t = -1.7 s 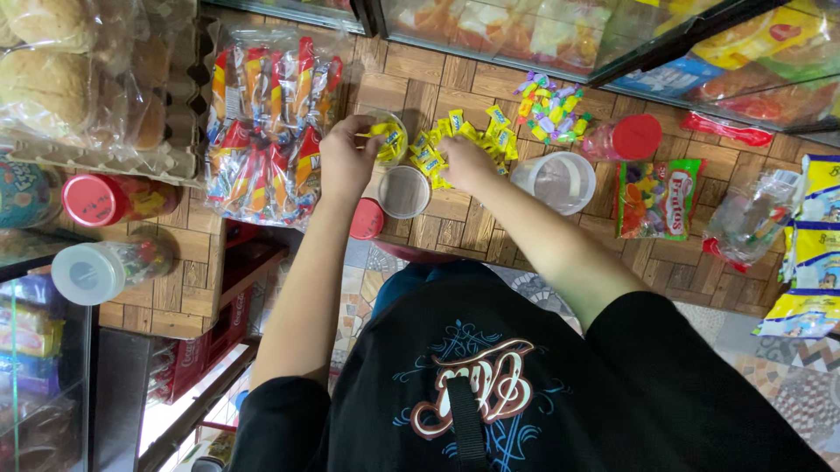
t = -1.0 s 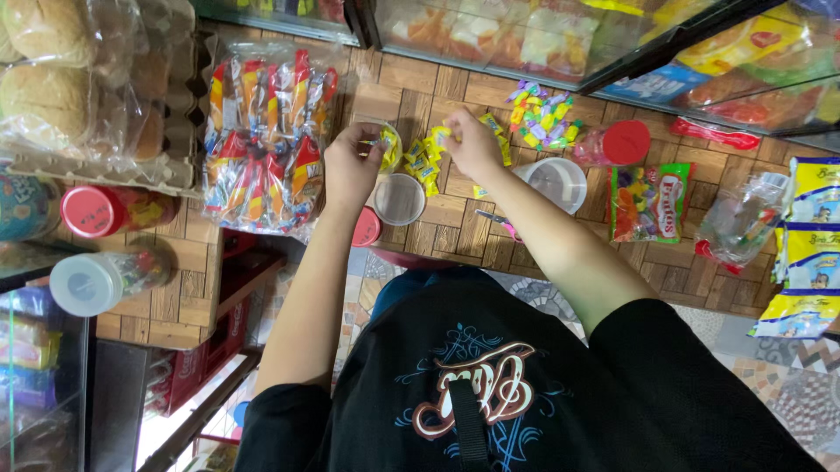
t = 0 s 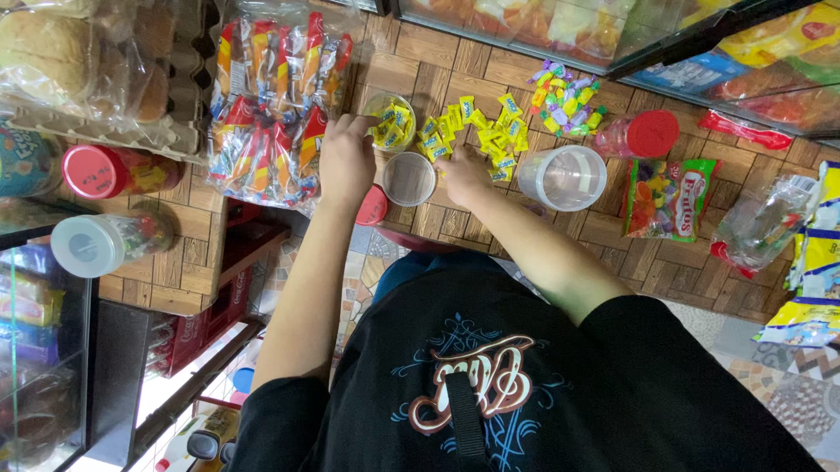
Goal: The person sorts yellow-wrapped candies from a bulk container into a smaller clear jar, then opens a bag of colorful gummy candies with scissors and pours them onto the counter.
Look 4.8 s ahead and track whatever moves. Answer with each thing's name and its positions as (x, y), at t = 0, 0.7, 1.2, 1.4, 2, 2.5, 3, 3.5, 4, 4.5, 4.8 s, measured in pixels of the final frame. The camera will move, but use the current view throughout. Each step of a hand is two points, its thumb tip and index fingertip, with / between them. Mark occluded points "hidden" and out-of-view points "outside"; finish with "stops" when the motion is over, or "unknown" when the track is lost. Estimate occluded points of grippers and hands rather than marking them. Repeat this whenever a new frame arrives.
yellow wrapped candy: hidden (429, 121) (400, 117) (407, 119) hidden hidden hidden hidden hidden hidden hidden
left hand: (366, 142)/(377, 124) (425, 125)/(416, 116) (403, 124)/(403, 110) (391, 116)/(394, 111) (361, 143)/(368, 123) (371, 142)/(368, 127) (367, 124)/(364, 113) (359, 149)/(351, 127) (374, 142)/(367, 126) (367, 133)/(368, 122) (381, 163)/(385, 148)
right hand: (455, 177)/(437, 165) (433, 134)/(431, 108) (416, 120)/(421, 113) (415, 118)/(421, 114) (436, 153)/(429, 146) (442, 146)/(447, 130) (431, 122)/(431, 103) (427, 133)/(415, 126) (409, 116)/(416, 96) (461, 156)/(471, 127) (471, 192)/(471, 183)

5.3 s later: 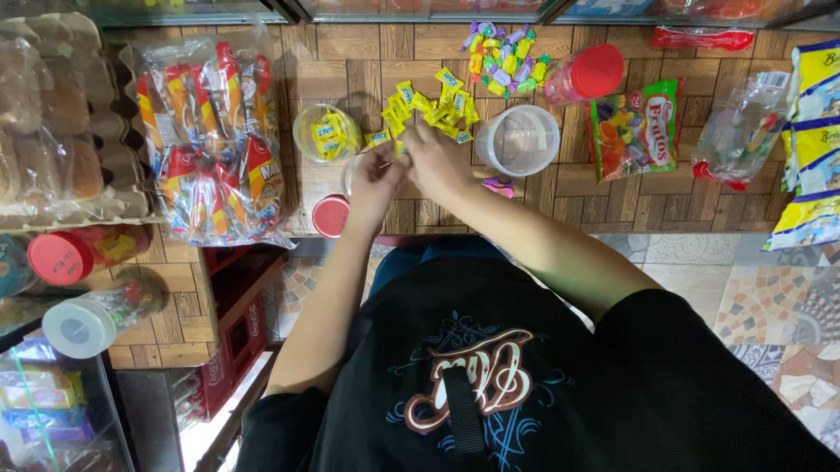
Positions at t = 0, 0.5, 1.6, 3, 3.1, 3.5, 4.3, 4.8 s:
yellow wrapped candy: hidden hidden hidden (368, 109) (342, 112) hidden hidden hidden
yellow wrapped candy: hidden hidden hidden hidden hidden hidden (370, 101) (316, 118)
left hand: (402, 161)/(396, 143) (314, 134)/(313, 120) (337, 128)/(338, 118) (321, 124)/(311, 108) (337, 121)/(327, 103) (312, 130)/(307, 124) (341, 124)/(331, 109) (318, 124)/(306, 117)
right hand: (414, 168)/(409, 137) (426, 153)/(426, 135) (367, 129)/(353, 111) (379, 115)/(377, 105) (364, 123)/(362, 113) (391, 108)/(393, 95) (378, 107)/(376, 95) (406, 83)/(405, 74)

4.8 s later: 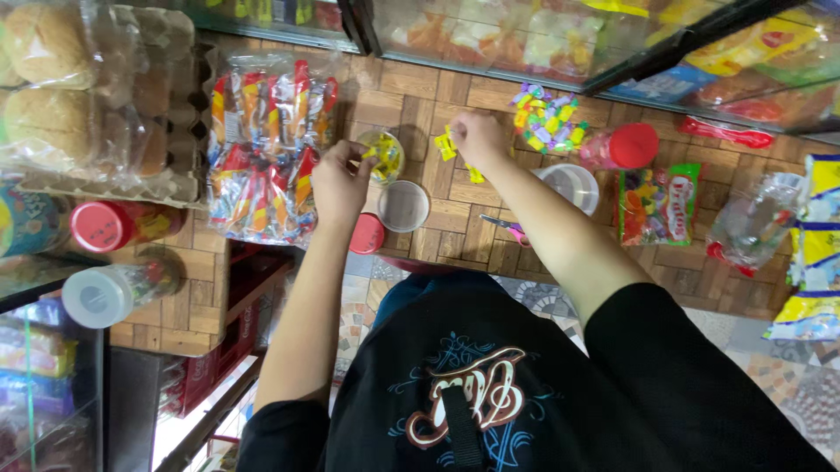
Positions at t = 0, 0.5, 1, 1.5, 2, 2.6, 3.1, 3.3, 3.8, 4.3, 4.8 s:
yellow wrapped candy: hidden (447, 140) (395, 139) hidden hidden hidden hidden hidden hidden hidden hidden
yellow wrapped candy: hidden hidden hidden (466, 171) (440, 181) hidden hidden hidden hidden hidden hidden
yellow wrapped candy: hidden hidden hidden hidden hidden hidden (452, 132) (430, 125) hidden hidden hidden
yellow wrapped candy: hidden hidden hidden hidden hidden hidden hidden hidden hidden (464, 144) (388, 147)
left hand: (371, 159)/(361, 151) (371, 164)/(362, 148) (388, 145)/(382, 142) (354, 159)/(346, 160) (383, 176)/(380, 166) (360, 154)/(348, 141) (345, 162)/(334, 146) (369, 154)/(362, 143) (360, 159)/(354, 156) (339, 170)/(334, 159) (379, 155)/(377, 145)
right hand: (451, 135)/(452, 127) (449, 154)/(457, 140) (403, 148)/(406, 130) (473, 174)/(475, 167) (445, 183)/(444, 179) (449, 136)/(454, 125) (452, 140)/(449, 117) (426, 132)/(430, 103) (451, 151)/(450, 135) (465, 153)/(472, 133) (409, 159)/(407, 121)

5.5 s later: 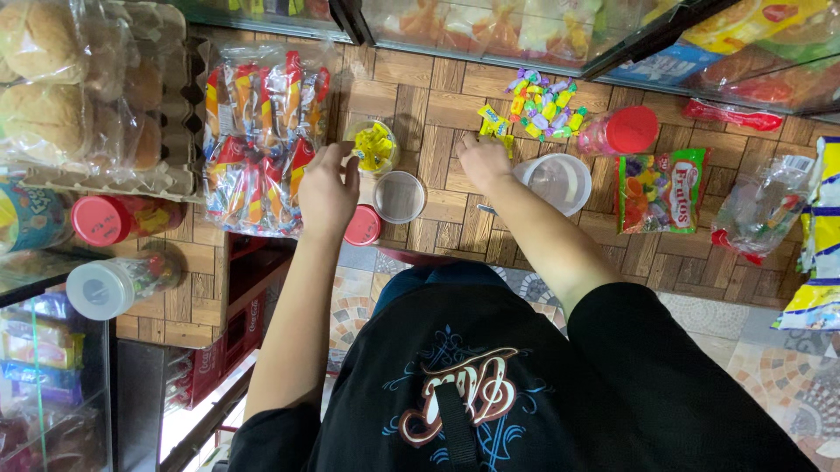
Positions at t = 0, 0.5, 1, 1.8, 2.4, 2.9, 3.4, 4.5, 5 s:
yellow wrapped candy: hidden hidden hidden hidden hidden (479, 107) (402, 99) hidden hidden
left hand: (354, 160)/(350, 147) (379, 143)/(377, 136) (357, 153)/(349, 133) (378, 139)/(375, 127) (355, 154)/(351, 140) (292, 188)/(357, 182) outside (370, 166)/(364, 154) (362, 160)/(358, 147)
right hand: (467, 156)/(465, 150) (398, 153)/(399, 132) (472, 142)/(470, 141) (390, 141)/(390, 131) (495, 113)/(492, 108) (488, 115)/(490, 99) (413, 109)/(410, 92) (482, 142)/(482, 109) (451, 139)/(450, 125)

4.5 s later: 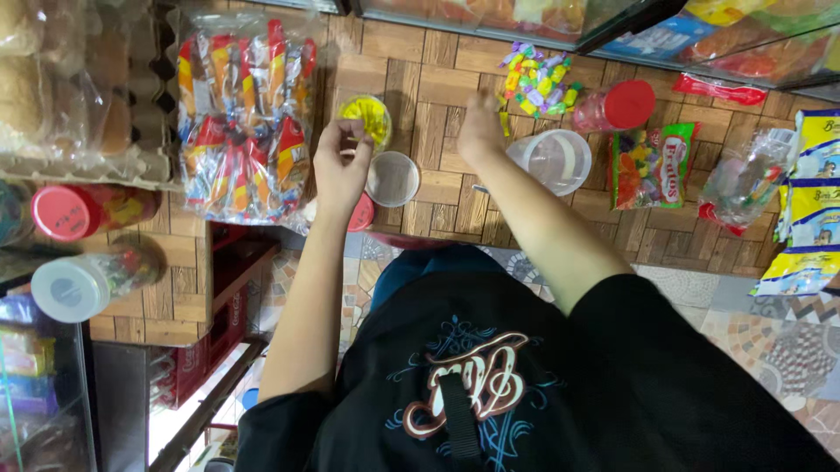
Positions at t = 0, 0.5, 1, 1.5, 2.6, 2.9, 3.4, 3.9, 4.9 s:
small clear jar: (365, 123) (365, 123) (365, 123) (365, 123) (365, 123) (365, 123) (365, 123) (365, 123) (366, 103)
red jar lid: (358, 211) (358, 211) (358, 211) (358, 211) (358, 211) (358, 211) (352, 186) (343, 154) (291, 89)
yellow wrapped candy: hidden (442, 109) (360, 130) hidden hidden hidden hidden hidden hidden
yellow wrapped candy: hidden hidden hidden hidden hidden (410, 90) (371, 111) hidden hidden
left hand: (366, 138)/(360, 126) (357, 132)/(354, 118) (364, 138)/(364, 121) (335, 139)/(337, 116) (347, 139)/(338, 115) (338, 161)/(330, 150) (381, 216)/(345, 168) (360, 182)/(311, 126) (333, 110)/(267, 39)
right hand: (477, 118)/(478, 83) (447, 114)/(446, 99) (453, 109)/(470, 79) (481, 133)/(488, 114) (488, 124)/(491, 104) (424, 100)/(424, 87) (378, 119)/(368, 103) (395, 121)/(392, 98) (407, 75)/(365, 105)

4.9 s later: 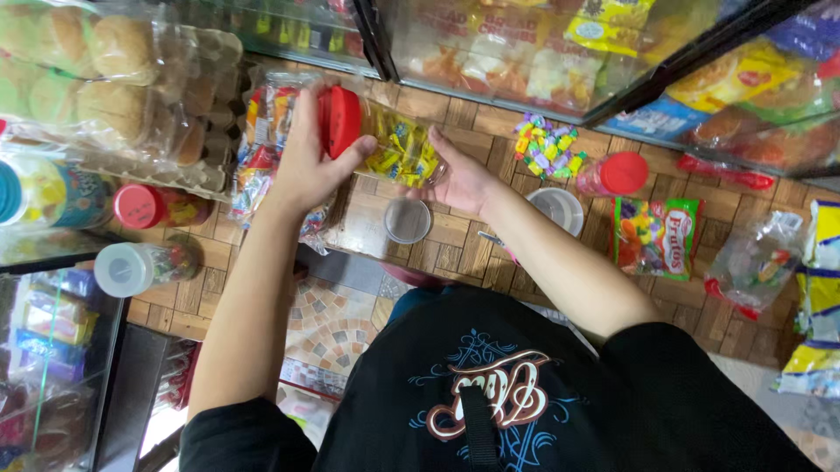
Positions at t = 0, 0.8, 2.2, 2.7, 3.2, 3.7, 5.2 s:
small clear jar: (398, 144) (407, 152) (203, 310) (165, 314) (149, 321) (142, 346) (197, 331)
red jar lid: (341, 122) (344, 162) (121, 367) (69, 371) (34, 385) (71, 358) (157, 345)
large translucent plastic container: (555, 211) (555, 211) (555, 211) (555, 211) (555, 211) (555, 211) (445, 186)
left hand: (371, 141)/(329, 85) (344, 186)/(303, 103) (147, 337)/(126, 326) (124, 357)/(86, 336) (119, 377)/(72, 337) (126, 351)/(66, 349) (410, 190)/(414, 167)
right hand: (434, 124)/(397, 148) (436, 154)/(429, 109) (218, 269)/(220, 267) (185, 268)/(196, 280) (168, 271)/(181, 290) (202, 265)/(214, 253) (639, 270)/(650, 262)

